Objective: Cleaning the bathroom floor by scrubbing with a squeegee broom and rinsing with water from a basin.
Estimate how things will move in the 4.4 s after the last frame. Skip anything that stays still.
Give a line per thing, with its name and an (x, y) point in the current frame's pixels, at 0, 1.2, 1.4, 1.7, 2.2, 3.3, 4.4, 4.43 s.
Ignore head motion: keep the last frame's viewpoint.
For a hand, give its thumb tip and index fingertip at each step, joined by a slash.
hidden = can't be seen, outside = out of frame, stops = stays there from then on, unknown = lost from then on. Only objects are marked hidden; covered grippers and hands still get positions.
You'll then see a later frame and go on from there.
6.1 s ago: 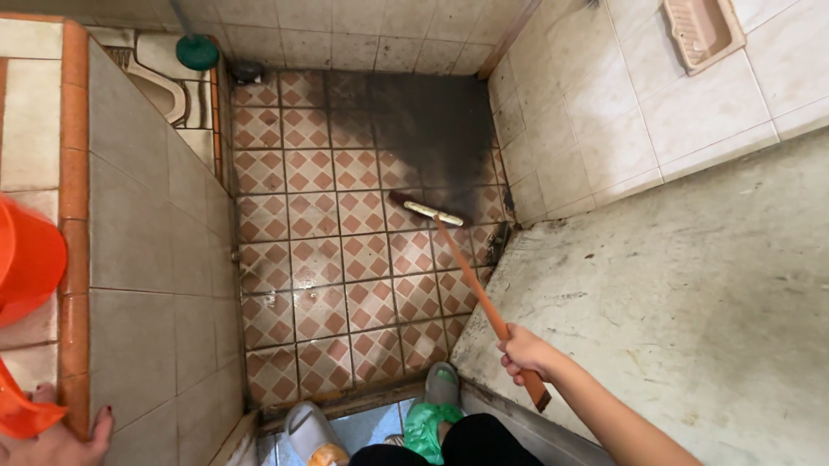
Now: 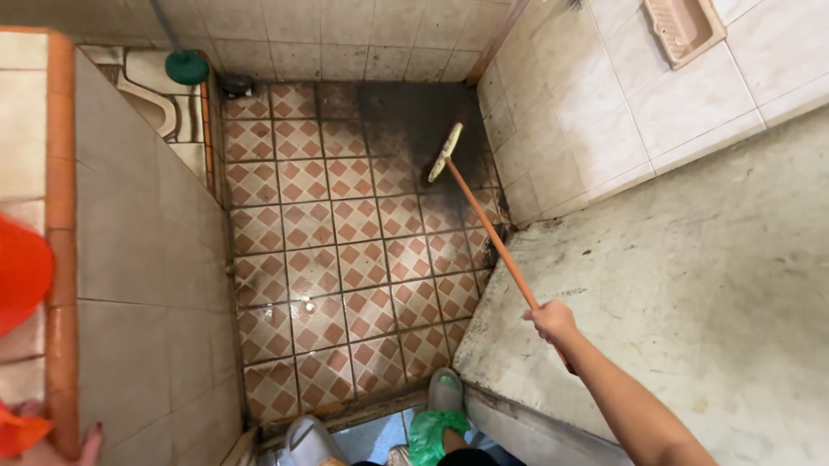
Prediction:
left hand: (96, 430)/(42, 414) (88, 415)/(36, 410) (87, 420)/(33, 410) (94, 410)/(26, 392) (92, 406)/(39, 398) (88, 420)/(33, 394) (95, 408)/(29, 387) (98, 406)/(29, 390)
right hand: (525, 318)/(535, 329) (565, 336)/(574, 345) (563, 322)/(572, 329) (551, 297)/(558, 303) (547, 289)/(551, 296) (544, 285)/(543, 293) (531, 280)/(529, 284) (531, 279)/(529, 283)

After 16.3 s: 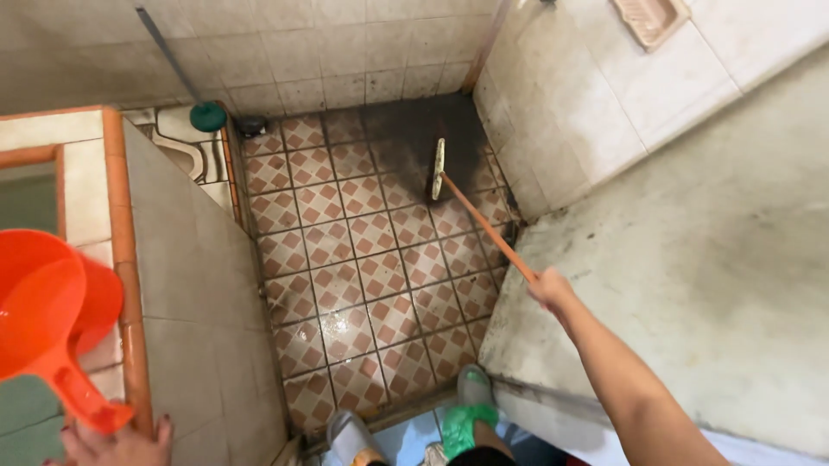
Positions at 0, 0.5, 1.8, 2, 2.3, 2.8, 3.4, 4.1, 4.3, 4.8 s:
broom with orange handle: (483, 221) (469, 240) (434, 256) (433, 260) (418, 259) (407, 264) (413, 270) (425, 274) stops
left hand: (164, 422)/(104, 401) (225, 459)/outside (216, 456)/(217, 448) (219, 448)/(221, 441) (218, 446)/(219, 440) outside (232, 457)/(236, 450) (254, 426)/(259, 423) (259, 427)/(264, 423) (266, 429)/(270, 426)
right hand: (533, 285)/(528, 278) (534, 307)/(523, 297) (473, 289)/(465, 280) (468, 290)/(459, 280) (460, 291)/(452, 277) (461, 289)/(456, 281) (487, 308)/(483, 301) (497, 313)/(493, 300) (498, 311)/(492, 301) (501, 317)/(491, 300)

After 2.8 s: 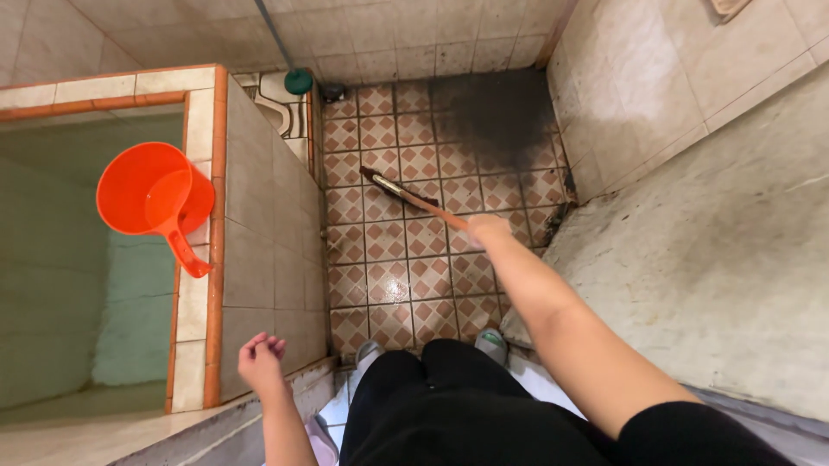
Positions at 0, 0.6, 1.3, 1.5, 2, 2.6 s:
broom with orange handle: (434, 210) (439, 216) (448, 221) stops
left hand: (260, 337)/(262, 333) (282, 332)/(286, 329) (299, 314)/(304, 314) (303, 316)/(307, 315) (308, 317)/(311, 317) (309, 322)/(313, 322)
right hand: (477, 237)/(475, 231) (499, 258)/(498, 253) (507, 263)/(506, 252) (508, 261)/(506, 253) (511, 267)/(506, 253) (514, 271)/(505, 259)

